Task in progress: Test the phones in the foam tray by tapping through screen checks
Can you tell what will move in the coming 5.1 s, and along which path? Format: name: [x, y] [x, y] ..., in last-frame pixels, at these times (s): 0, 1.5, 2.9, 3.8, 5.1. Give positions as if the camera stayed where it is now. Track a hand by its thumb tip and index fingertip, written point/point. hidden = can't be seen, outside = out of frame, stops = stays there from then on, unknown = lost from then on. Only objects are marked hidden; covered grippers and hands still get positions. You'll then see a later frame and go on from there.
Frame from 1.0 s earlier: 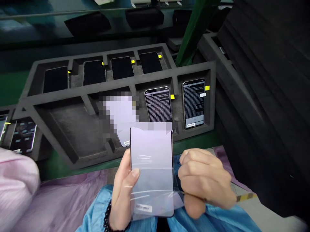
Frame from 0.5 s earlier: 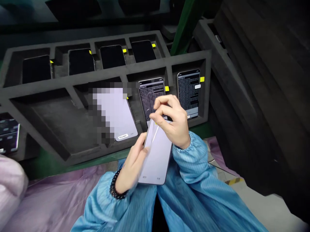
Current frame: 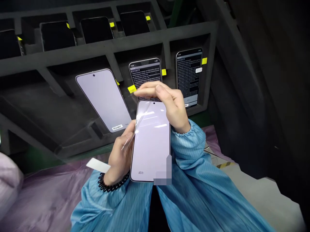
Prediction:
smartphone with clear film and yellow tab: [151, 140] [142, 142] [48, 119] stops
smartphone with clear film and yellow tab: [104, 101] [104, 101] [104, 101] [126, 139] [137, 160]
left hand: [137, 131]/[145, 126] [121, 139]/[135, 125] [108, 100]/[87, 70] [116, 134]/[116, 121] [121, 146]/[121, 130]
right hand: [156, 82]/[133, 96] [176, 68]/[142, 72] [176, 93]/[165, 92] [137, 98]/[146, 115] [139, 221]/[153, 176]

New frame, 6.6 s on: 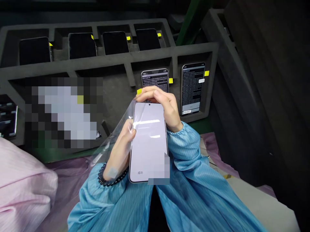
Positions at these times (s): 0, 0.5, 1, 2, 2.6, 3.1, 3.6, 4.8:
smartphone with clear film and yellow tab: [149, 142] [148, 141] [147, 137] [121, 104] stops
black foam phone tray: [125, 100] [125, 100] [125, 100] [125, 100] [136, 97] [137, 98] stops
left hand: [140, 125]/[140, 128] [136, 129]/[138, 132] [132, 129]/[135, 130] [57, 133]/[31, 124] [83, 134]/[62, 125] [83, 134]/[62, 125] [81, 135]/[62, 125] [75, 136]/[60, 124]
right hand: [155, 85]/[135, 102] [153, 91]/[131, 101] [167, 93]/[145, 109] [137, 134]/[126, 127] [127, 136]/[120, 129] stops

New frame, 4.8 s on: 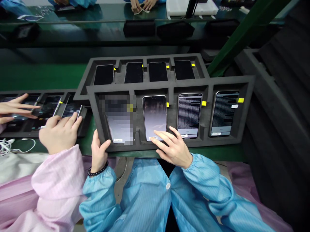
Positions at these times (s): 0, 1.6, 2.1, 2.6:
black foam phone tray: [172, 115] [169, 116] [148, 131] [142, 75]
right hand: [157, 147]/[150, 139] [235, 137]/[247, 127] [241, 143]/[239, 131] [211, 74]/[207, 72]

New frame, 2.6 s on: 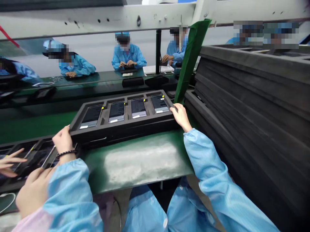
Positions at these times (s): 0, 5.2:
right hand: [170, 106]/[169, 104] [174, 133]/[182, 121]

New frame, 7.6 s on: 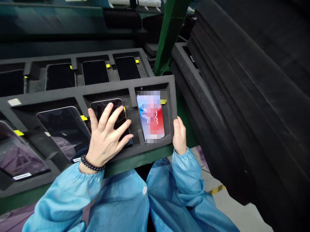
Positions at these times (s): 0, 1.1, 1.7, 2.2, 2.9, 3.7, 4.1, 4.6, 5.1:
left hand: [130, 133]/[131, 121] [109, 156]/[107, 136] [111, 153]/[112, 134] [95, 157]/[106, 128] [90, 148]/[90, 121] [106, 128]/[105, 105] [119, 124]/[120, 102] [107, 141]/[110, 116] [102, 152]/[103, 130]
right hand: [176, 119]/[169, 114] [168, 128]/[162, 120] [159, 134]/[155, 120] [171, 119]/[159, 109] [169, 116]/[160, 102] [151, 110]/[147, 97] [162, 108]/[157, 97] [154, 120]/[148, 112] [125, 132]/[119, 118]

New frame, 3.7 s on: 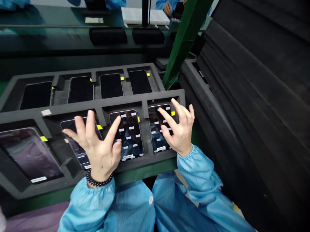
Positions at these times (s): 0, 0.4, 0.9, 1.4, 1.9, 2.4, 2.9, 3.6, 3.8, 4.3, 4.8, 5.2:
left hand: [120, 140]/[120, 118] [131, 136]/[133, 115] [120, 153]/[125, 129] [114, 162]/[117, 141] [114, 171]/[118, 152] [115, 170]/[115, 152] [109, 159]/[103, 147] [123, 154]/[116, 132] [119, 157]/[103, 134] [135, 156]/[139, 139] [152, 151]/[159, 134] [154, 145]/[160, 128]
right hand: [161, 122]/[157, 110] [171, 121]/[167, 110] [163, 132]/[158, 124] [136, 143]/[130, 129] [134, 150]/[129, 139] [140, 152]/[135, 142] [142, 163]/[137, 159] [145, 164]/[139, 160] [147, 162]/[140, 159] [178, 151]/[167, 139] [168, 142]/[164, 131] [173, 150]/[167, 141]

